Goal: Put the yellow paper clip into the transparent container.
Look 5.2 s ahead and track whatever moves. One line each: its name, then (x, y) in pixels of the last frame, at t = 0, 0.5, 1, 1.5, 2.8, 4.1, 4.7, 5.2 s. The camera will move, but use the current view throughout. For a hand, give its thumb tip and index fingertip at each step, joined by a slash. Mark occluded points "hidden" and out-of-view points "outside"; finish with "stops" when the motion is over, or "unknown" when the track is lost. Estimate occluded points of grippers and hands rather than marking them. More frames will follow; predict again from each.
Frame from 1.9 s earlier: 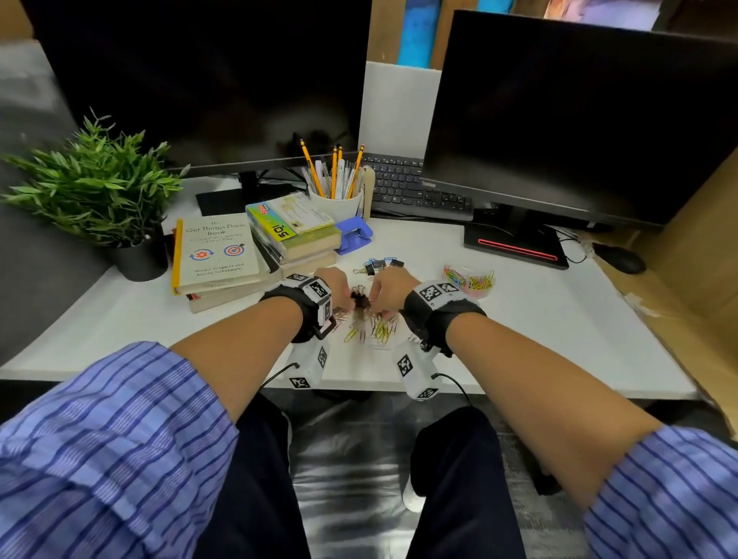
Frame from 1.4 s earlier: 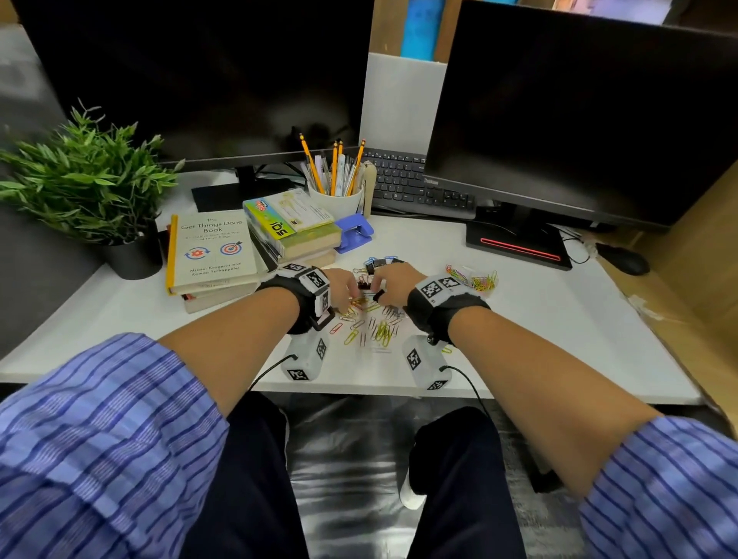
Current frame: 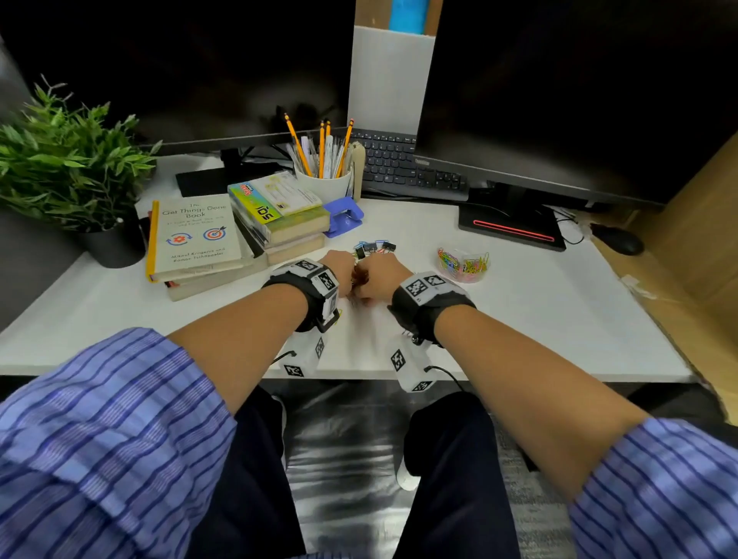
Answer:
bunch of colored paper clips: (360, 280) (422, 236) (453, 249) (457, 253) (468, 258) (468, 258) hidden hidden
yellow paper clip: hidden (430, 333) (430, 333) (430, 333) (430, 333) (430, 333) (430, 333) (409, 317)
left hand: (350, 283)/(341, 283) (422, 247)/(419, 247) (447, 243)/(450, 247) (447, 241)/(441, 242) (456, 247)/(455, 249) (444, 250)/(444, 250) (373, 302)/(339, 284) (350, 325)/(335, 278)
right hand: (359, 292)/(360, 288) (425, 244)/(424, 243) (457, 250)/(459, 249) (458, 251)/(451, 246) (490, 253)/(481, 252) (458, 252)/(452, 241) (428, 311)/(429, 305) (390, 334)/(403, 311)

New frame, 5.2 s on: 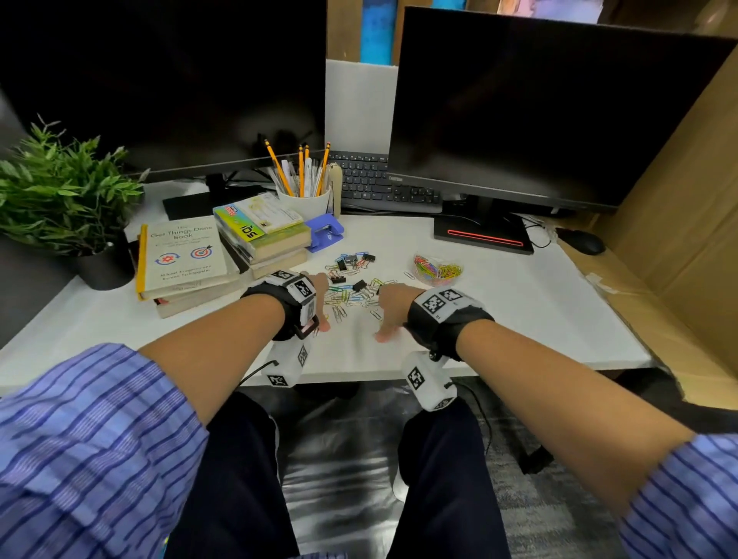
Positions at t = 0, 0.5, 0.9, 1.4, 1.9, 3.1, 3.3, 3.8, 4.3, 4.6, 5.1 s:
bunch of mixed paper clips: (355, 297) (349, 293) (350, 290) (355, 290) (352, 285) (347, 275) (349, 272) (376, 245) (438, 236) (449, 239) (449, 239)
yellow paper clip: (389, 321) (370, 309) (373, 311) (373, 311) hidden hidden hidden hidden hidden hidden hidden
left hand: (334, 332)/(318, 290) (341, 310)/(334, 287) (341, 306)/(340, 301) (345, 302)/(340, 294) (339, 293)/(341, 294) (343, 294)/(337, 293) (341, 294)/(340, 293) (370, 268)/(370, 264) (427, 258)/(425, 256) (422, 247)/(424, 252) (432, 252)/(429, 252)
right hand: (371, 338)/(383, 317) (349, 311)/(347, 293) (352, 300)/(349, 292) (357, 291)/(354, 285) (355, 304)/(359, 281) (355, 291)/(353, 289) (357, 293)/(353, 290) (378, 264)/(381, 266) (435, 250)/(434, 249) (439, 254)/(438, 251) (452, 259)/(448, 258)

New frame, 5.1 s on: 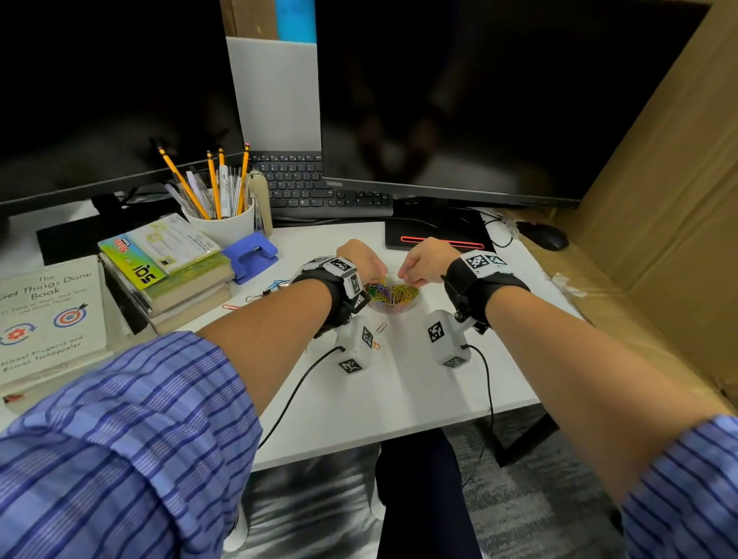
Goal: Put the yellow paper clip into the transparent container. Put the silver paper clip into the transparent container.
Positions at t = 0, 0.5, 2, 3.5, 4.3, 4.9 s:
black binder clip: hidden hidden (379, 284) (368, 288) (269, 332) (293, 323)
left hand: (382, 273)/(379, 272) (407, 278)/(414, 264) (393, 302)/(370, 264) (363, 287)/(359, 261) (217, 330)/(229, 308) (257, 305)/(263, 296)
right hand: (406, 279)/(402, 277) (413, 283)/(406, 272) (387, 280)/(387, 280) (383, 299)/(375, 297) (303, 319)/(288, 298) (325, 285)/(328, 280)

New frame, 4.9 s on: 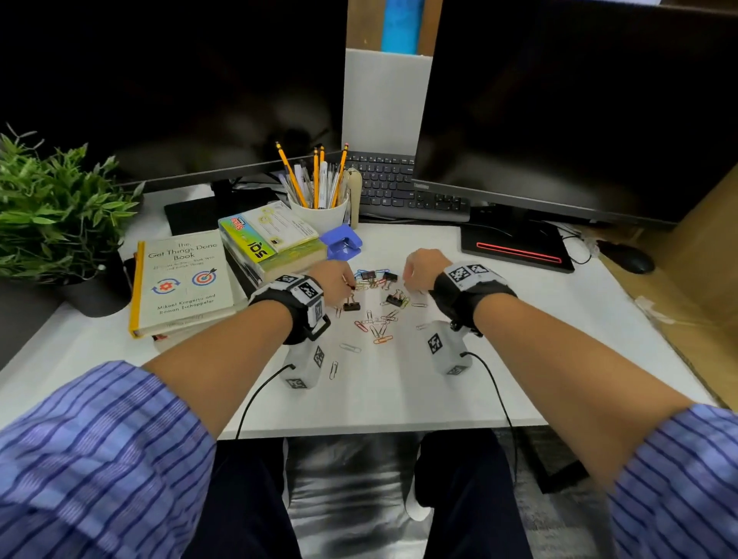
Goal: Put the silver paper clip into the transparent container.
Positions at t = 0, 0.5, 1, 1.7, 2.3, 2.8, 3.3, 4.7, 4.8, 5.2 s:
small bunch of paper clips: (376, 326) (376, 326) (376, 326) (376, 326) (380, 321) (381, 314) (377, 306) stops
black binder clip: (394, 300) (394, 300) (394, 300) (394, 300) (376, 318) (375, 316) (377, 306) (407, 313) (407, 313) (376, 310)
left hand: (347, 289)/(350, 282) (350, 277)/(360, 272) (345, 292)/(340, 288) (347, 318)/(355, 305) (371, 323)/(360, 303) (380, 335)/(365, 298) (370, 306)/(363, 300) (388, 294)/(388, 282) (384, 297)/(387, 283) (366, 298)/(374, 299)
right hand: (409, 278)/(410, 275) (401, 287)/(404, 282) (367, 289)/(355, 289) (403, 331)/(403, 312) (386, 341)/(391, 312) (381, 341)/(382, 307) (383, 313)/(388, 311) (448, 317)/(447, 305) (438, 316)/(444, 314) (386, 321)/(387, 303)

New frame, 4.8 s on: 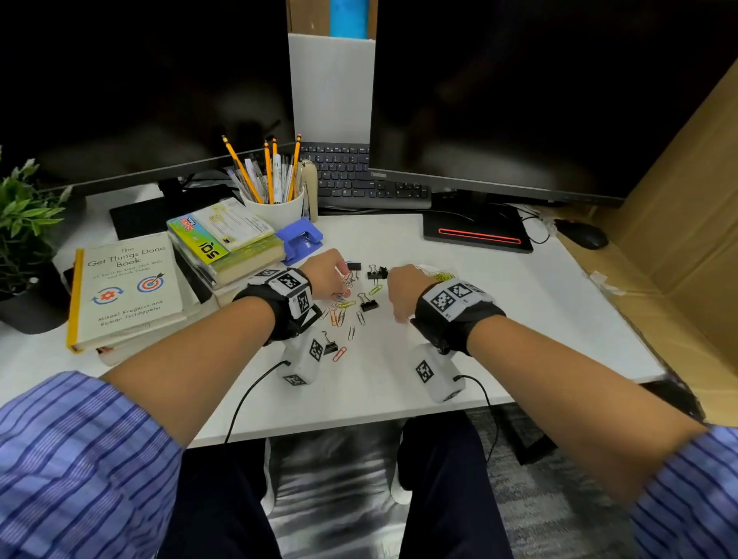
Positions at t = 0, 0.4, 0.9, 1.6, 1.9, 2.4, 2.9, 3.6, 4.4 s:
small bunch of paper clips: (345, 302) (342, 297) (342, 290) (394, 255) (421, 264) (424, 280) hidden hidden hidden
black binder clip: (369, 304) (337, 304) (341, 305) (384, 272) hidden hidden hidden (357, 308) (357, 308)
left hand: (344, 290)/(347, 275) (326, 293)/(335, 292) (334, 308)/(333, 297) (393, 256)/(398, 256) (416, 264)/(413, 249) (418, 265)/(413, 258) (371, 263)/(373, 254) (340, 297)/(333, 293) (350, 296)/(349, 294)
right hand: (400, 305)/(405, 303) (347, 314)/(348, 296) (344, 307)/(352, 306) (420, 259)/(418, 252) (437, 258)/(431, 256) (431, 266)/(424, 262) (404, 257)/(386, 257) (373, 296)/(363, 294) (381, 305)/(388, 304)

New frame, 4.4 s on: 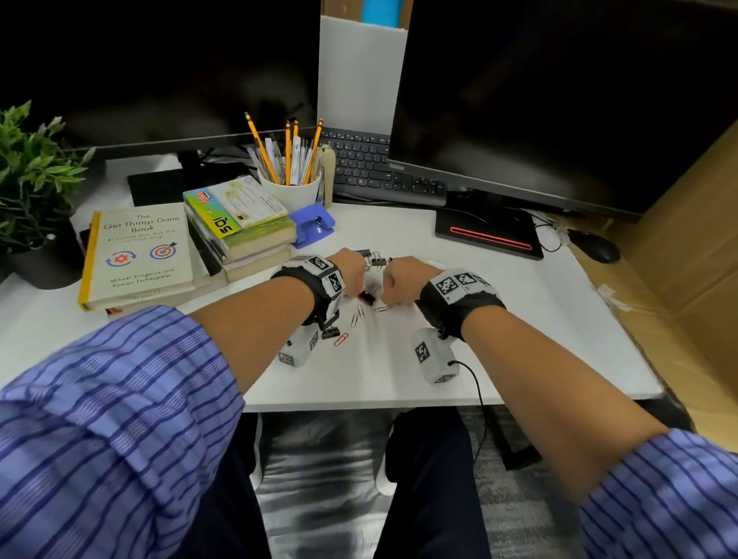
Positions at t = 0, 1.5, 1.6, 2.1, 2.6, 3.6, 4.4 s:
red paper clip: (341, 339) (341, 339) (341, 339) (341, 339) (341, 339) (341, 339) (347, 322)
left hand: (356, 284)/(355, 282) (430, 267)/(442, 272) (434, 267)/(443, 272) (388, 256)/(388, 257) (379, 303)/(358, 296) (337, 302)/(331, 295) (322, 307)/(326, 292)
right hand: (387, 296)/(394, 296) (459, 276)/(457, 270) (451, 276)/(455, 271) (422, 268)/(403, 263) (399, 280)/(395, 282) (354, 322)/(351, 290) (353, 321)/(350, 286)

